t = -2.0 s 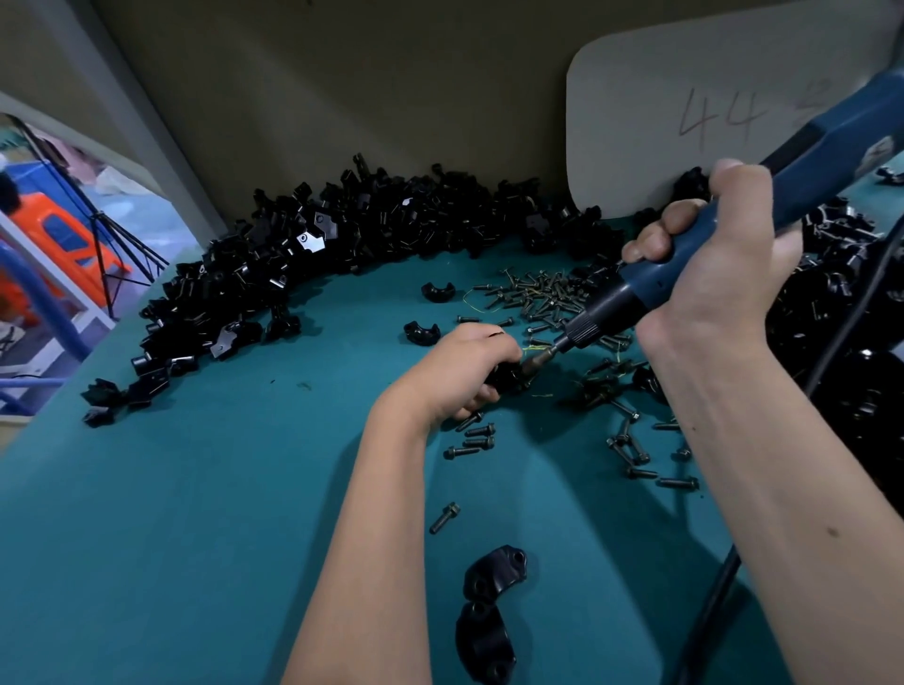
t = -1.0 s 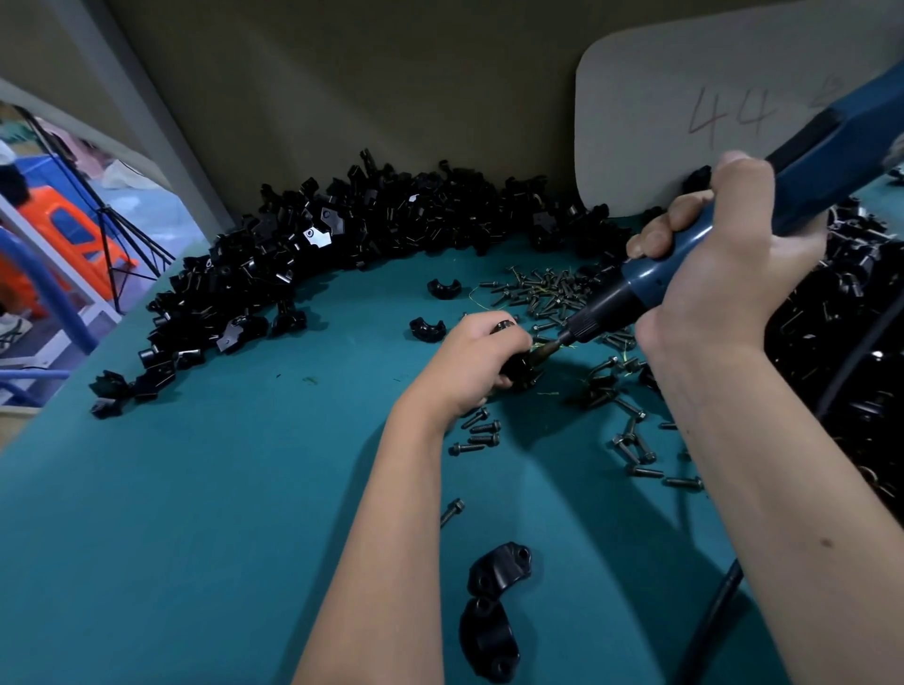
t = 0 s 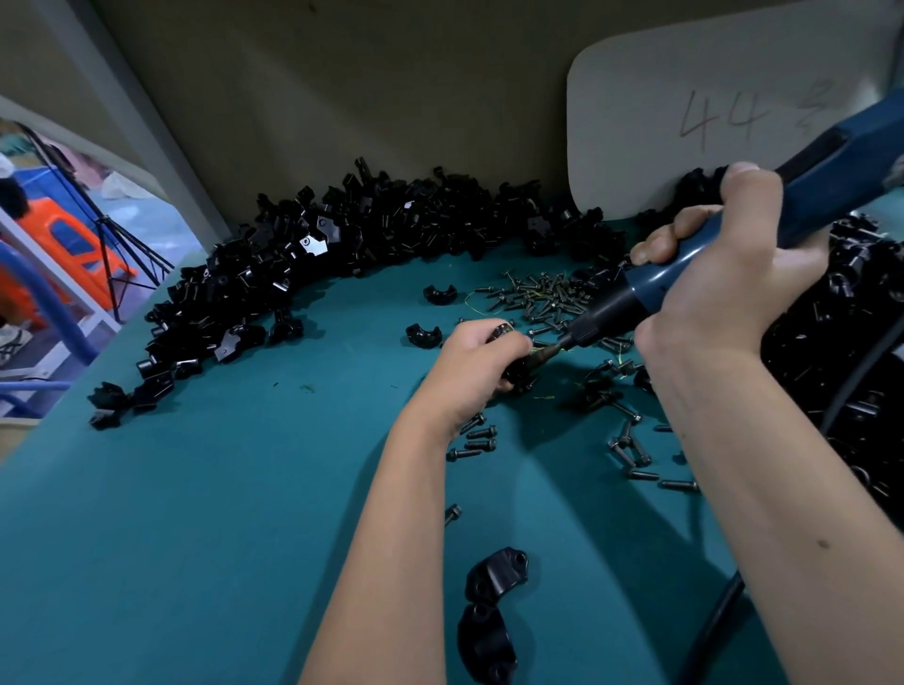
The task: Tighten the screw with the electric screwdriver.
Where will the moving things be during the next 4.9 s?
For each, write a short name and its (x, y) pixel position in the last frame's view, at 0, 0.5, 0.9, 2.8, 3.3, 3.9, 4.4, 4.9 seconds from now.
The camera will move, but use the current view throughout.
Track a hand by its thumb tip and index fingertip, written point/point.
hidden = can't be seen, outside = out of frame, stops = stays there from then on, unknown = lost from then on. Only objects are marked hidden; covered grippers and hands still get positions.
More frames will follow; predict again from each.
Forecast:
blue electric screwdriver: (734, 237) (746, 233) (727, 208) hidden hidden hidden hidden hidden
left hand: (524, 343)/(506, 359) (542, 334)/(517, 359) (540, 330)/(522, 356) unknown
right hand: (733, 168)/(753, 185) (756, 166)/(735, 211) (733, 130)/(742, 159) unknown

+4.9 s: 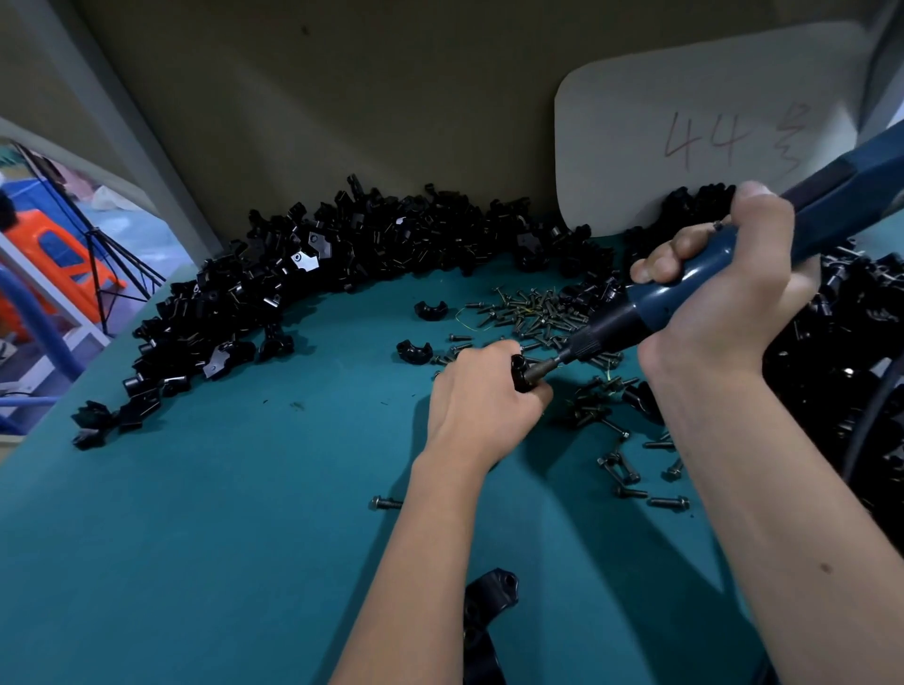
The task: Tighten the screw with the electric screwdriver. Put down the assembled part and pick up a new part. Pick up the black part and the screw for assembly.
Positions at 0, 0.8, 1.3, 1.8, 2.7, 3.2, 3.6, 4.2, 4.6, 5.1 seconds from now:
blue electric screwdriver: hidden hidden hidden hidden (504, 369) (501, 389) stops
black clamp with screws: hidden hidden hidden hidden (436, 337) (469, 327) (656, 288) hidden hidden hidden

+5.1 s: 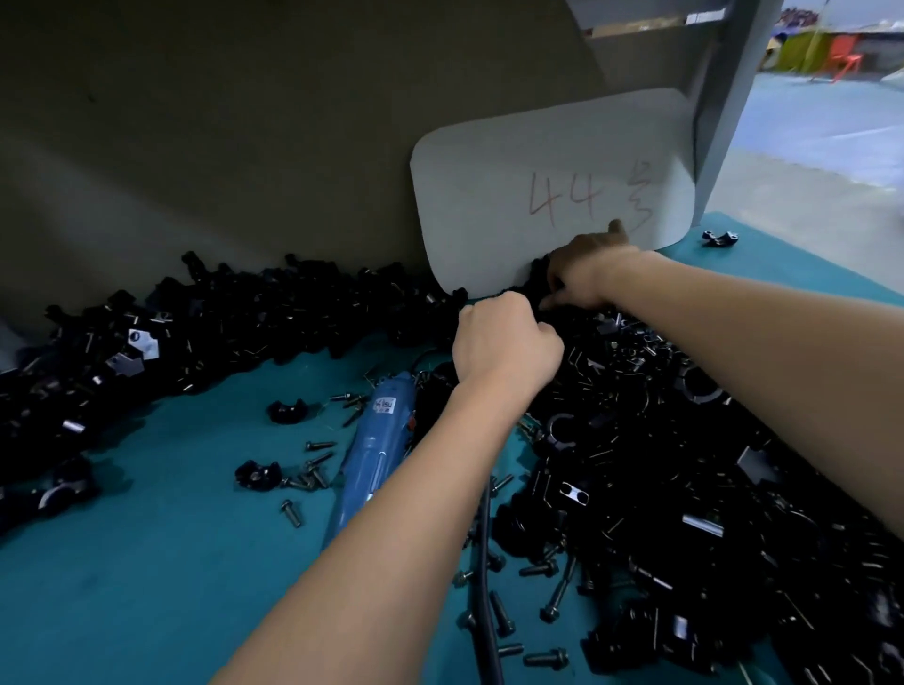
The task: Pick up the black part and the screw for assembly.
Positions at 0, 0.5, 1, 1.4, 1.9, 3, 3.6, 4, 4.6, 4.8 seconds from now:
black clamp bracket: hidden hidden (302, 389) (314, 450) (279, 451) (300, 471) (289, 478) (268, 495) (236, 494) (240, 489)
black curved clamp cap: hidden (419, 297) (397, 367) (387, 409) (381, 422) (323, 446) (310, 459) (300, 464) (270, 468) (277, 459)
left hand: (532, 325)/(527, 341) (353, 353)/(345, 336) (344, 393)/(303, 374) (325, 485)/(324, 415) (281, 471)/(291, 417) (305, 469)/(304, 433) (289, 475)/(301, 442) (273, 476)/(279, 458) (237, 481)/(249, 462) (242, 476)/(249, 465)
right hand: (539, 299)/(560, 284) (426, 304)/(416, 286) (374, 368)/(383, 357) (373, 439)/(396, 400) (365, 451)/(351, 403) (334, 458)/(325, 419) (312, 486)/(301, 431) (300, 492)/(289, 437) (267, 500)/(264, 450) (272, 493)/(271, 442)

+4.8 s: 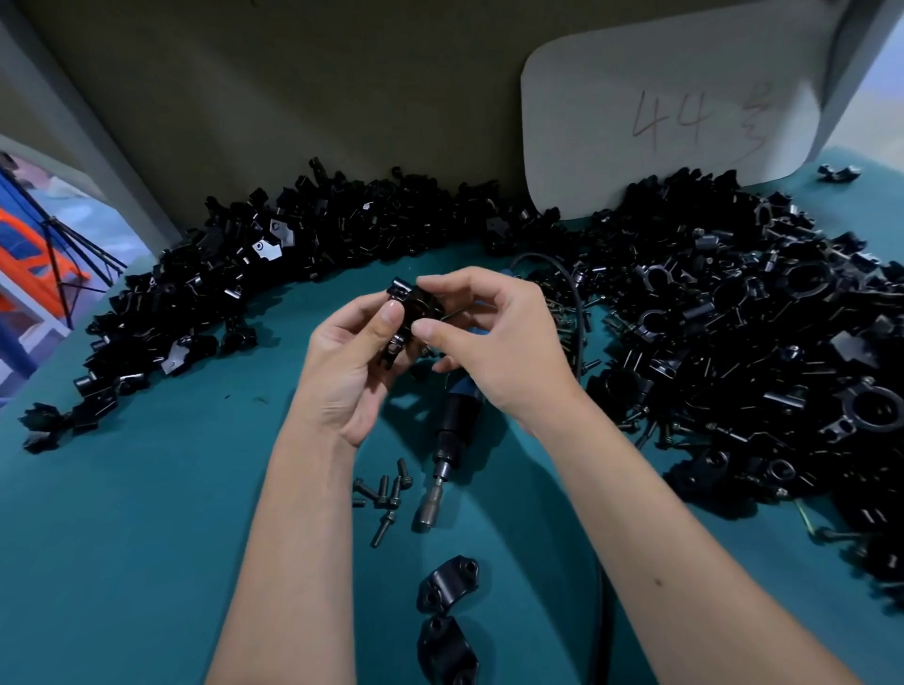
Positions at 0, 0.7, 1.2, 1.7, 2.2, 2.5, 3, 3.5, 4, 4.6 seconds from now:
black clamp bracket: (400, 319) (434, 315) (432, 315) (465, 317) (484, 317) (455, 316) (410, 323) (416, 321) (447, 326) (456, 323)
black curved clamp cap: (425, 304) (448, 300) (446, 300) (476, 305) (495, 305) (464, 302) (420, 301) (424, 298) (456, 309) (465, 300)
metal screw: hidden hidden (551, 286) (483, 294) (492, 293) (459, 287) (399, 285) (405, 290) (439, 299) (451, 284)
left hand: (400, 312)/(410, 300) (435, 294)/(432, 289) (436, 297)/(433, 292) (474, 315)/(462, 291) (501, 320)/(491, 298) (461, 308)/(450, 295) (414, 301)/(412, 304) (445, 318)/(424, 302) (480, 336)/(456, 310) (485, 323)/(476, 300)
right hand: (420, 330)/(421, 290) (539, 350)/(530, 332) (553, 291)/(552, 285) (497, 297)/(491, 278) (498, 286)/(532, 311) (501, 286)/(516, 334) (544, 374)/(534, 370) (520, 385)/(530, 390) (506, 290)/(492, 280) (496, 276)/(477, 283)

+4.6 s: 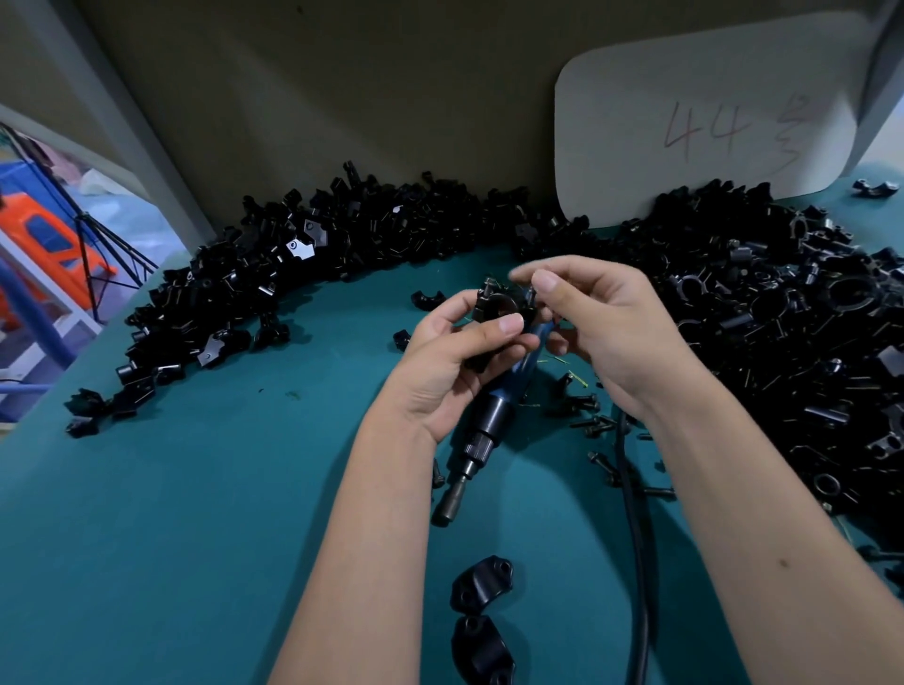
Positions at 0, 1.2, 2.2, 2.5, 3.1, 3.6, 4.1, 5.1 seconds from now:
metal screw: (490, 287) (485, 281) (485, 280) (487, 282) (489, 285) (473, 281) (485, 289) (492, 295)
metal screw: (530, 295) (528, 301) (526, 295) (522, 297) (523, 299) (511, 294) (518, 308) (513, 301)
left hand: (523, 326)/(513, 303) (524, 321)/(494, 305) (508, 306)/(519, 300) (506, 312)/(518, 305) (517, 318)/(518, 307) (500, 313)/(505, 298) (495, 303)/(501, 306) (510, 318)/(489, 318)
right hand: (535, 280)/(517, 286) (523, 272)/(527, 294) (529, 275)/(510, 279) (520, 283)/(514, 293) (514, 275)/(526, 302) (522, 276)/(501, 284) (509, 290)/(540, 304) (513, 274)/(521, 305)

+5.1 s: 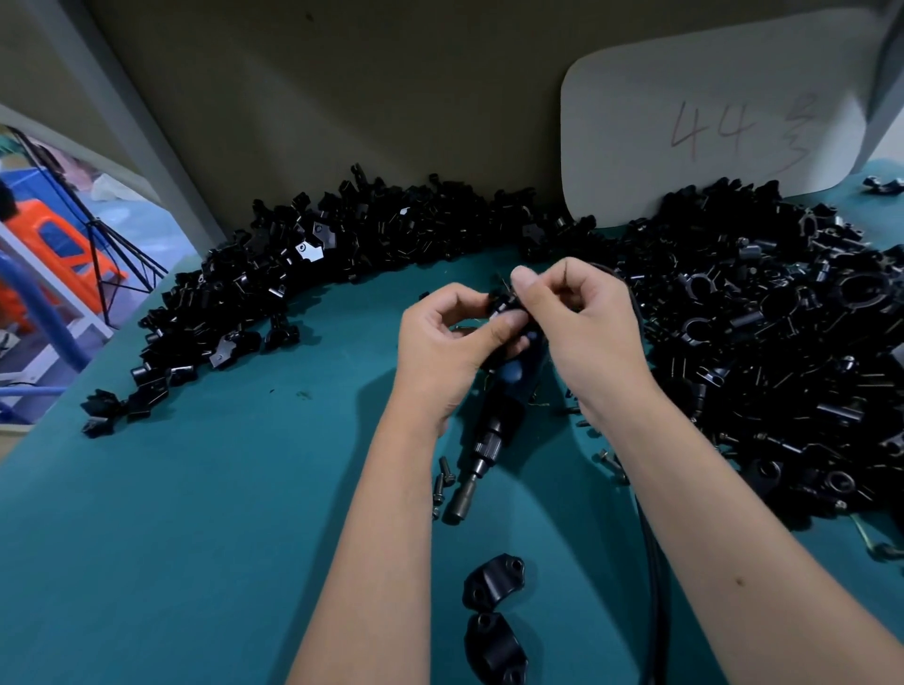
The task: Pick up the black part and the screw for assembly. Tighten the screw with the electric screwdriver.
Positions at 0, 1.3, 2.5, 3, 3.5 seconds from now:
blue electric screwdriver: (510, 384) (515, 379) (701, 291) (693, 292) (695, 285)
black clamp bracket: (504, 332) (444, 345) (478, 398) (483, 396) (484, 393)
black curved clamp cap: (514, 308) (458, 332) (491, 398) (495, 396) (497, 393)
metal screw: (501, 295) (462, 326) hidden hidden hidden
metal screw: (523, 301) (466, 340) (505, 395) stops
left hand: (519, 318)/(498, 318) (457, 312)/(444, 340) (497, 381)/(477, 396) stops
right hand: (522, 274)/(530, 304) (500, 348)/(545, 350) (706, 210)/(692, 256) (684, 228)/(685, 261) (686, 227)/(690, 261)

